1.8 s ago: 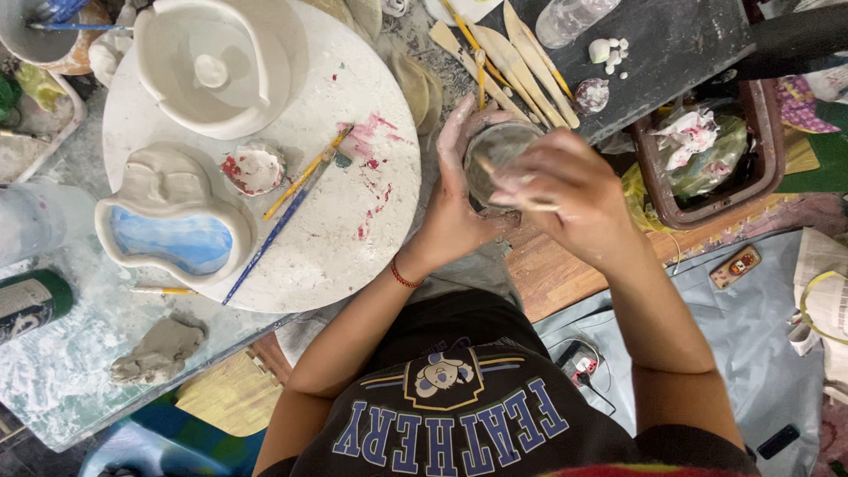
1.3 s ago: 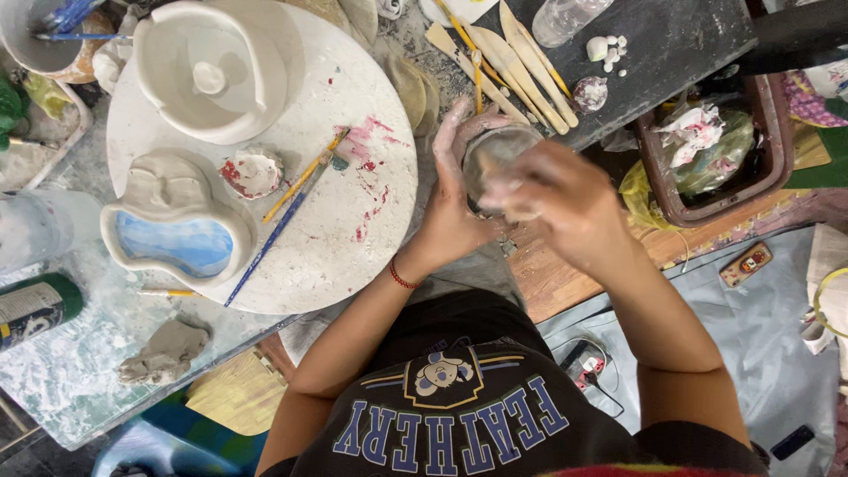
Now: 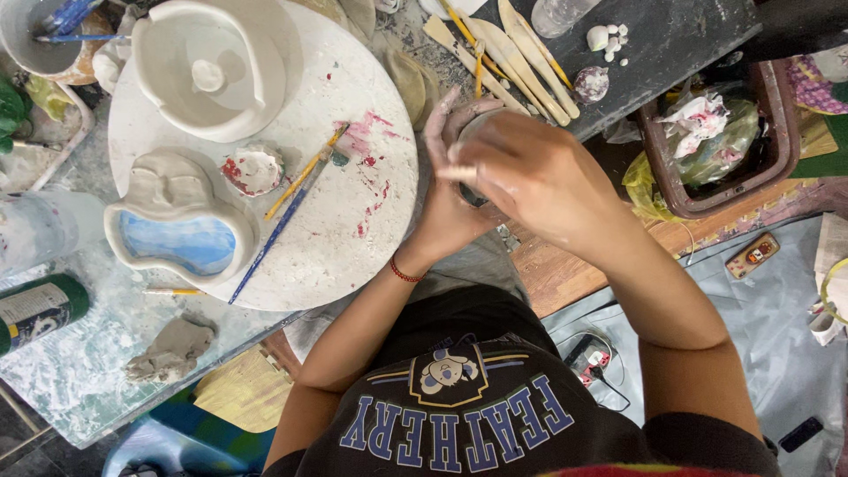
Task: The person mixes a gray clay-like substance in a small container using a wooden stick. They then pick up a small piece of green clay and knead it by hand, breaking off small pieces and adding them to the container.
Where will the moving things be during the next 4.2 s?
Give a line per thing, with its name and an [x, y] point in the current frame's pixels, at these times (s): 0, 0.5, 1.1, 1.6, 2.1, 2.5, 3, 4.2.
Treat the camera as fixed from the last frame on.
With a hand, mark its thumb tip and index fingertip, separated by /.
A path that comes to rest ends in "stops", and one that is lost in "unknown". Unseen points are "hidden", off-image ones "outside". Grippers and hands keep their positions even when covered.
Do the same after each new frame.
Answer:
small blue-and-white cup of gray clay slip: [485, 156] [508, 165] [526, 170] [531, 176] [533, 178] [534, 178] [534, 178] [532, 160]
flat wooden stirring stick: [461, 174] [526, 215] [542, 221] [583, 213] [586, 208] [560, 227] [572, 237] [542, 228]
left hand: [528, 209]/[451, 94] [535, 213]/[477, 117] [543, 212]/[506, 137] [520, 209]/[525, 154] [537, 219]/[536, 159] [540, 218]/[532, 154] [531, 218]/[539, 161] [543, 199]/[513, 158]
right hand: [459, 180]/[467, 167] [503, 223]/[520, 211] [534, 232]/[543, 218] [564, 210]/[578, 212] [578, 207]/[583, 204] [565, 229]/[565, 227] [559, 233]/[579, 242] [574, 231]/[563, 239]

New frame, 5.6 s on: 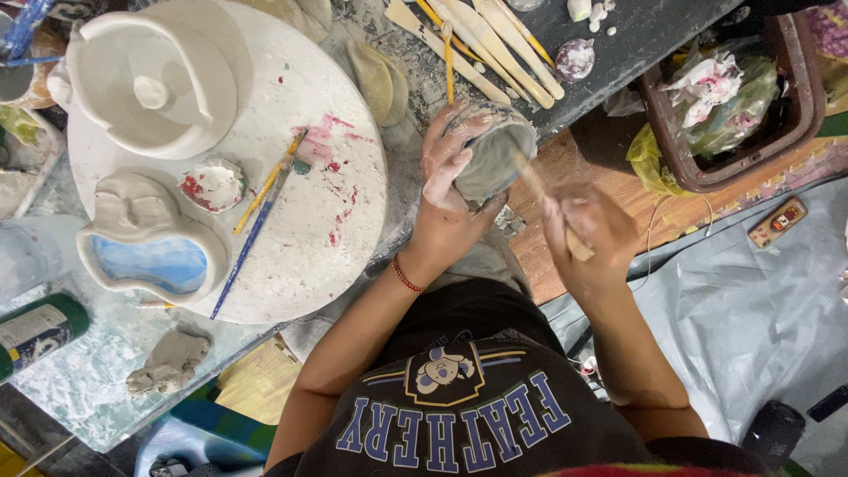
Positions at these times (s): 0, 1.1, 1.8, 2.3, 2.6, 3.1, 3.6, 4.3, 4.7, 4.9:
small blue-and-white cup of gray clay slip: [493, 156] [493, 154] [500, 152] [487, 160] [498, 164] [487, 185] [479, 189] [486, 186] stops
flat wooden stirring stick: [550, 203] [555, 195] [533, 224] [526, 199] [568, 225] [612, 176] [576, 141] [609, 141] [605, 119] [589, 126]
left hand: [508, 189]/[479, 147] [513, 194]/[482, 135] [522, 197]/[486, 137] [517, 191]/[437, 146] [516, 212]/[422, 128] [465, 220]/[471, 123] [452, 204]/[479, 124] [464, 210]/[485, 131] [456, 210]/[489, 130] [455, 202]/[492, 135]
right hand: [544, 199]/[558, 210] [555, 194]/[562, 200] [530, 216]/[528, 223] [556, 209]/[557, 207] [586, 217]/[592, 223] [647, 125]/[628, 152] [606, 84]/[594, 109] [664, 78]/[645, 113] [650, 51]/[636, 81] [618, 76]/[609, 93]

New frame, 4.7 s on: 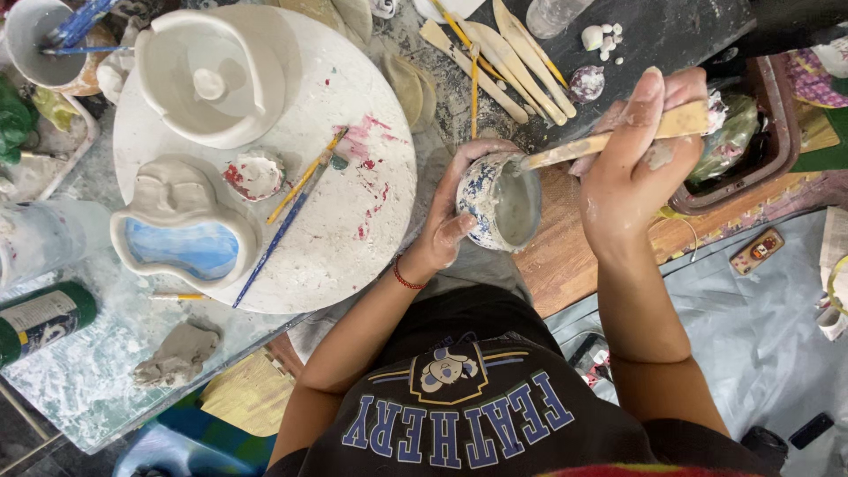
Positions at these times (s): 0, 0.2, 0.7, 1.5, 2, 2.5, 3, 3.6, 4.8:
small blue-and-white cup of gray clay slip: [500, 201] [504, 201] [486, 193] [485, 198] [475, 209] [480, 217] [505, 242] [495, 234] [516, 197]
flat wooden stirring stick: [612, 139] [599, 145] [588, 191] [563, 169] [519, 201] [502, 242] [498, 339] [569, 247] [606, 196]
left hand: [473, 219]/[502, 148] [471, 212]/[504, 152] [458, 213]/[480, 140] [449, 207]/[489, 140] [420, 193]/[492, 158] [439, 181]/[478, 196] [497, 183]/[516, 193] [480, 170]/[505, 188] [470, 176]/[511, 148]
right hand: [654, 80]/[640, 107] [626, 101]/[616, 116] [617, 161]/[611, 177] [577, 129]/[584, 139] [491, 174]/[515, 189] [451, 214]/[501, 223] [487, 386]/[511, 327] [534, 261]/[571, 243] [575, 182]/[603, 180]

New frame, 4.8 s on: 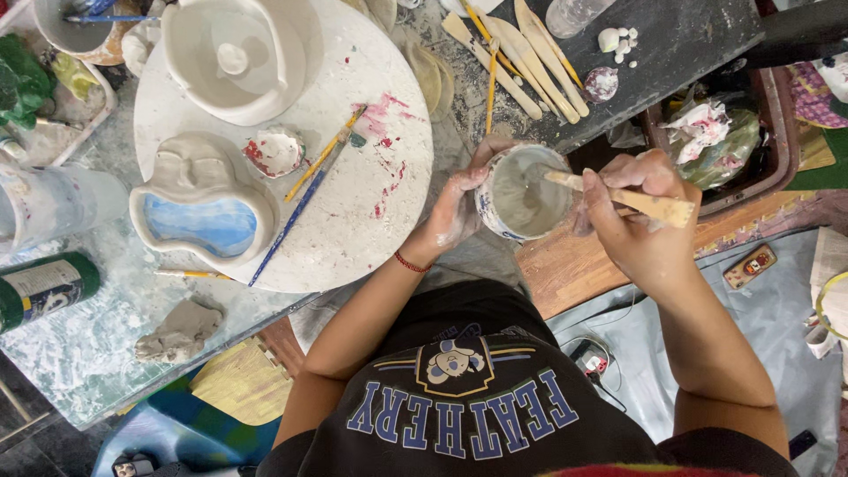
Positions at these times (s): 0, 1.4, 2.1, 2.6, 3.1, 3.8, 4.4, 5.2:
small blue-and-white cup of gray clay slip: [525, 193] [504, 220] [510, 241] [508, 234] [508, 237] [515, 235] [516, 226] [511, 159]
flat wooden stirring stick: [616, 195] [533, 191] [527, 306] [563, 248] [541, 281] [591, 293] [568, 257] [615, 228]
left hand: [482, 169]/[521, 145] [472, 169]/[504, 162] [518, 199]/[555, 215] [501, 178]/[537, 190] [499, 192]/[554, 209] [482, 231]/[545, 212] [502, 273]/[512, 204] [564, 266]/[515, 181]
right hand: [586, 180]/[614, 179] [505, 215]/[515, 204] [550, 299]/[511, 297] [530, 254]/[543, 238] [510, 274]/[530, 263] [562, 267]/[573, 270] [576, 245]/[569, 256] [655, 225]/[633, 228]

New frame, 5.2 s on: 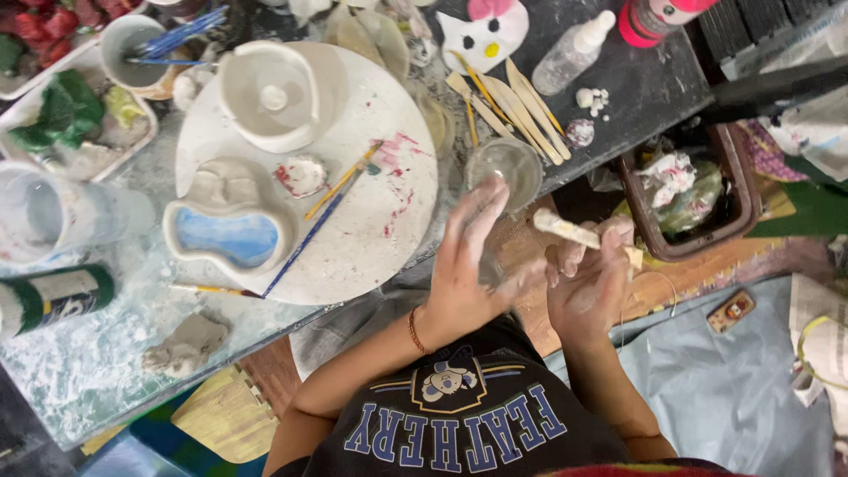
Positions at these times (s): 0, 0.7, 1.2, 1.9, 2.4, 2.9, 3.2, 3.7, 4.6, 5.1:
flat wooden stirring stick: [587, 237] [365, 318] [261, 342] [265, 339] [257, 329] [260, 329] [250, 334] [250, 345] [267, 330] [267, 336]
left hand: [544, 267]/[501, 187] [280, 336]/[165, 329] [204, 362]/[173, 372] [216, 337]/[143, 348] [211, 367]/[125, 380] [214, 372]/[188, 364] [194, 377]/[159, 372] [234, 369]/[139, 367] [222, 376]/[136, 371] [203, 379]/[161, 367]
right hand: [620, 233]/[602, 237] [375, 327]/[387, 300] [264, 344]/[262, 330] [269, 343]/[264, 329] [256, 324]/[259, 310] [257, 327]/[265, 308] [253, 334]/[259, 312] [255, 348]/[258, 329] [279, 333]/[277, 319] [278, 335]/[277, 322]

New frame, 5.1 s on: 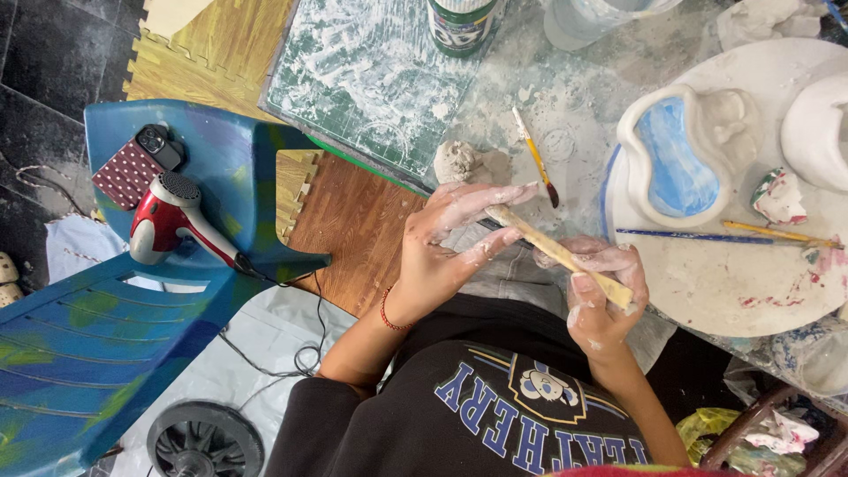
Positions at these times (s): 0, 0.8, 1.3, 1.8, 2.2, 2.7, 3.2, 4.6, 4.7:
flat wooden stirring stick: [558, 253] [585, 254] [576, 251] [549, 239] [547, 243] [551, 248] [545, 245] [533, 257] [533, 255]
left hand: [517, 237]/[514, 189] [469, 179]/[490, 153] [472, 175]/[449, 116] [544, 247]/[496, 153] [518, 227]/[460, 141] [501, 216]/[500, 202] [490, 211]/[460, 153] [494, 204]/[466, 141] [477, 180]/[442, 125]
right hand: [580, 271]/[588, 259] [598, 272]/[618, 260] [587, 269]/[604, 260] [564, 254]/[582, 243] [572, 258]/[582, 248] [571, 266]/[585, 257] [562, 265]/[584, 255] [543, 274]/[560, 266] [552, 281]/[565, 270]

